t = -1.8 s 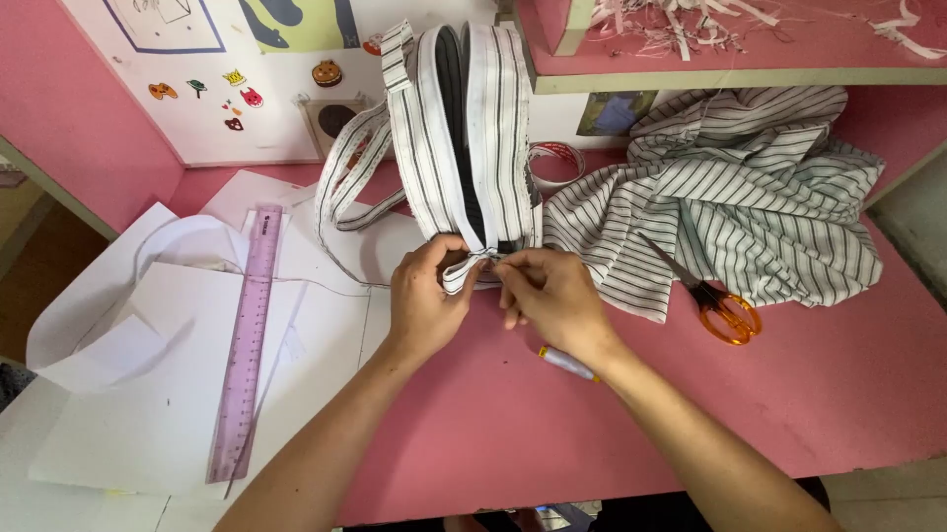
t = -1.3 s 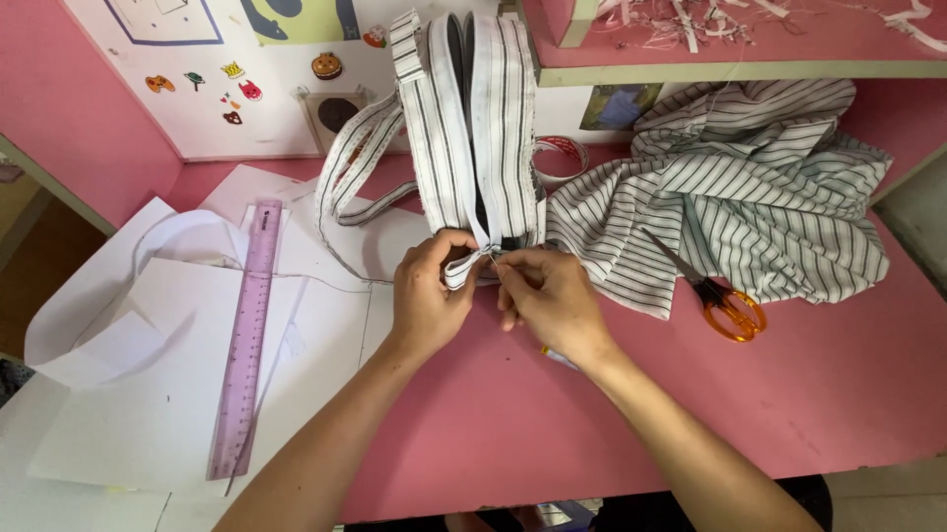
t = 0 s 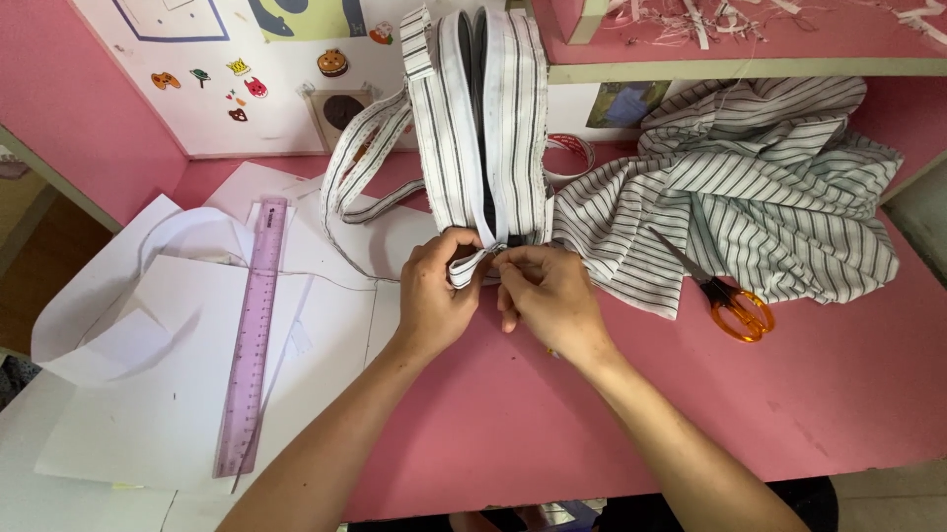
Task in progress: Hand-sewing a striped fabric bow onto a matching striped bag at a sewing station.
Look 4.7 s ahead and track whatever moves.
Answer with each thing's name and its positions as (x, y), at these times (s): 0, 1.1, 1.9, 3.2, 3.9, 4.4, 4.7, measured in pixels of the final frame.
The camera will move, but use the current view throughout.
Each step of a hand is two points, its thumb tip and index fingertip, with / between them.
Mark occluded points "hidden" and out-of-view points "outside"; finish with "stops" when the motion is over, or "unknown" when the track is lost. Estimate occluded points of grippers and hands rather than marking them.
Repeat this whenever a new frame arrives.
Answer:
striped zippered bag: (479, 133) (486, 131) (491, 134) (484, 137) (500, 139) (486, 143) (486, 138)
striped fabric bow: (476, 263) (476, 264) (479, 267) (464, 268) (476, 270) (494, 270) (494, 267)
sewing needle with white thread: (496, 257) (489, 261) (485, 270) hidden (509, 222) (623, 184) (539, 268)
right hand: (506, 272)/(489, 268) (496, 266)/(481, 267) (485, 281)/(471, 278) (506, 239)/(495, 234) (522, 219)/(507, 214) (643, 187)/(635, 176) (557, 275)/(539, 267)

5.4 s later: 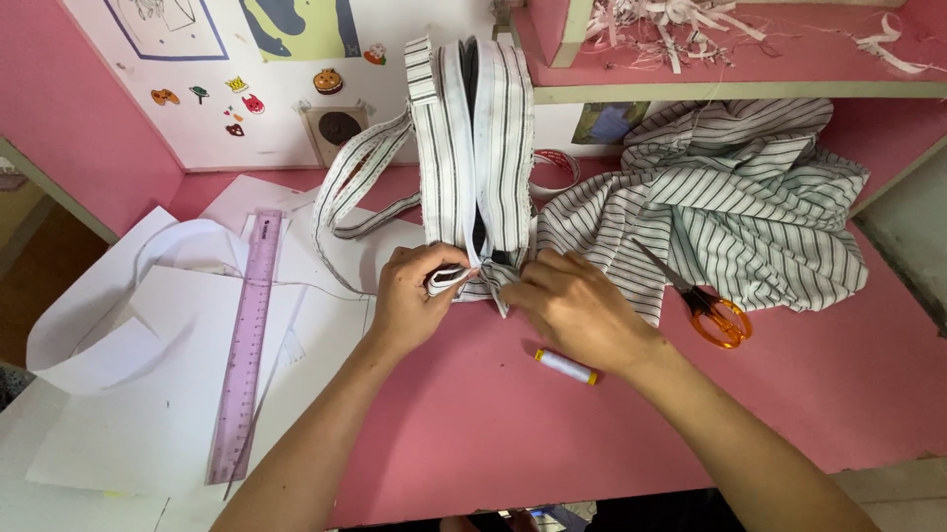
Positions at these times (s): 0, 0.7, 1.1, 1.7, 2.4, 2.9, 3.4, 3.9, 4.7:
sewing needle with white thread: (500, 291) (477, 339) (491, 378) (496, 426) (513, 371) (483, 274) (479, 273) stops
right hand: (524, 307)/(509, 304) (499, 342)/(486, 338) (501, 387)/(499, 387) (494, 428)/(510, 445) (512, 396)/(517, 398) (485, 285)/(475, 289) (488, 284)/(477, 289) (494, 276)/(485, 283) (489, 269)/(490, 277)

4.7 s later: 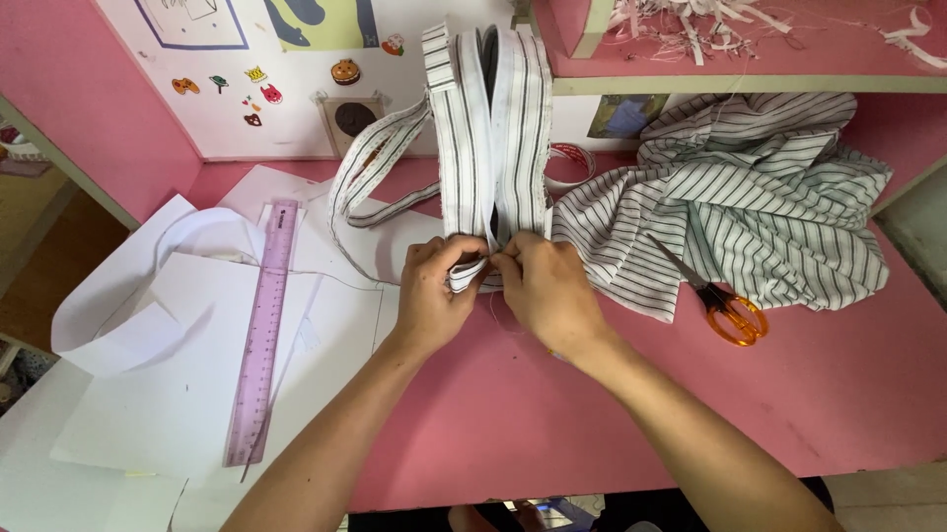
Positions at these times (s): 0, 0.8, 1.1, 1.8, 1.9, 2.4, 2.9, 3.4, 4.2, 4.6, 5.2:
striped fabric bow: (476, 270) (477, 272) (478, 272) (482, 270) (483, 269) (486, 275) (485, 284) (489, 275) (490, 266) (492, 270) (497, 271)
sewing needle with white thread: (493, 259) (496, 256) (496, 256) (499, 248) (498, 248) (489, 255) (487, 262) (466, 238) (488, 245) (495, 255) (499, 263)
left hand: (482, 273)/(487, 255) (480, 271)/(490, 248) (486, 272)/(491, 249) (452, 275)/(490, 242) (455, 273)/(488, 237) (467, 276)/(481, 246) (476, 263)/(476, 266) (452, 243)/(457, 243) (478, 247)/(485, 242) (482, 258)/(493, 257) (496, 271)/(500, 262)
right hand: (505, 258)/(505, 266) (506, 255)/(498, 252) (508, 255)/(498, 250) (513, 256)/(497, 232) (513, 257)/(494, 231) (508, 255)/(487, 238) (507, 252)/(488, 242) (507, 247)/(495, 255) (490, 240)/(482, 237) (496, 245)/(484, 243) (495, 244)/(487, 244)

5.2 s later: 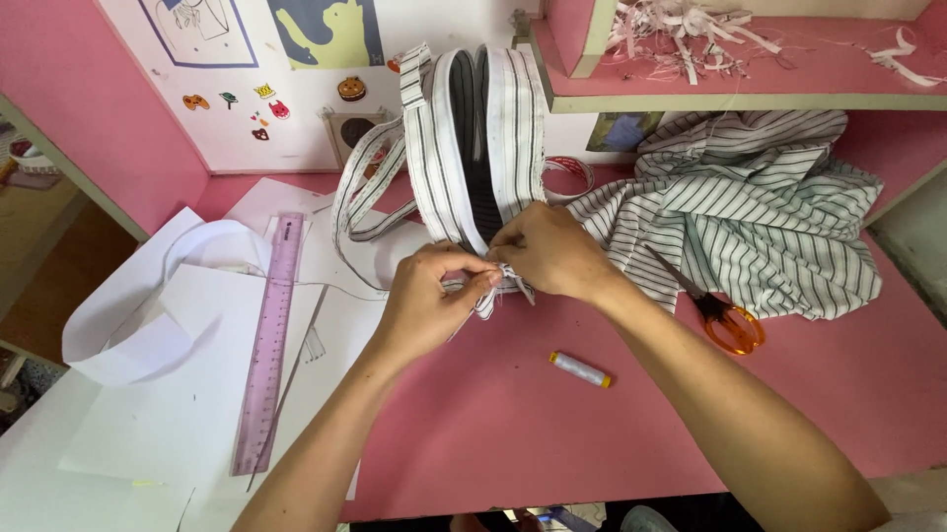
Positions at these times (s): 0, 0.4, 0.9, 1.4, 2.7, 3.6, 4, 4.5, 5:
striped fabric bow: (499, 281) (494, 273) (486, 276) (484, 275) (477, 280) (463, 278) (459, 280) (466, 276) (479, 274)
sewing needle with white thread: (500, 273) (496, 308) (471, 272) (317, 280) (447, 283) (431, 268) (419, 252) (427, 257) (466, 265)
left hand: (498, 281)/(501, 273) (492, 296)/(497, 305) (462, 278)/(470, 277) (304, 296)/(309, 240) (434, 285)/(443, 277) (414, 272)/(428, 273) (407, 253)/(419, 248) (412, 257)/(423, 248) (457, 270)/(460, 267)
right hand: (497, 255)/(488, 255) (500, 251)/(488, 253) (501, 246)/(490, 245) (504, 246)/(497, 245) (493, 281)/(484, 259) (486, 270)/(491, 259) (478, 278)/(478, 262) (486, 258)/(479, 254) (485, 251)/(480, 251)

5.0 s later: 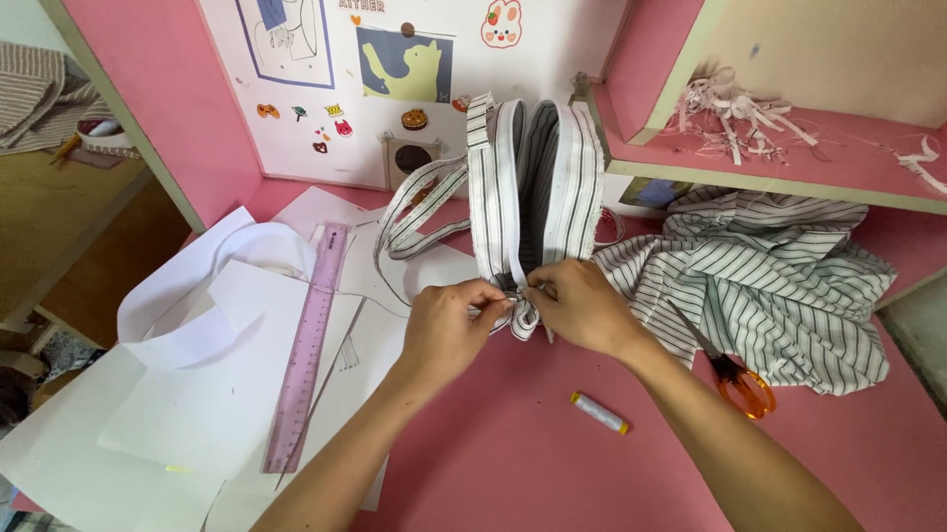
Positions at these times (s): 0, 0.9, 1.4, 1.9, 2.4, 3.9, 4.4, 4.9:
sewing needle with white thread: (512, 300) (513, 304) (518, 305) (521, 297) (522, 295) (497, 300) (499, 297) (454, 283)
left hand: (503, 304)/(506, 301) (501, 316)/(501, 316) (504, 318)/(501, 315) (516, 302)/(514, 302) (520, 318)/(520, 293) (502, 298)/(511, 307) (490, 295)/(498, 293) (432, 267)/(437, 262)
right hand: (532, 290)/(524, 288) (530, 297)/(523, 295) (540, 304)/(536, 296) (539, 294)/(535, 288) (534, 292)/(524, 287) (528, 303)/(517, 299) (542, 310)/(528, 304) (552, 306)/(535, 301)

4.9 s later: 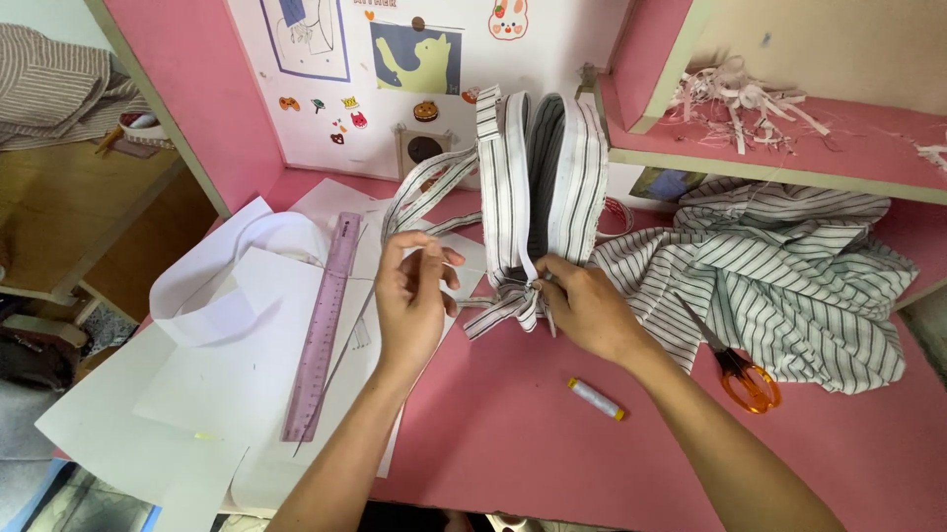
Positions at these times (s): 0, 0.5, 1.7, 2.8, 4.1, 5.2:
striped fabric bow: (518, 303) (527, 307) (538, 313) stops
sewing needle with white thread: (450, 263) (526, 290) (551, 287) (541, 287) (437, 281) (531, 291)
left hand: (430, 247)/(434, 242) (517, 294)/(521, 292) (543, 289)/(542, 265) (539, 295)/(542, 285) (439, 277)/(445, 278) (525, 294)/(526, 298)
right hand: (547, 290)/(531, 285) (543, 286)/(531, 282) (554, 291)/(540, 287) (549, 283)/(539, 281) (563, 284)/(554, 279) (551, 283)/(553, 289)

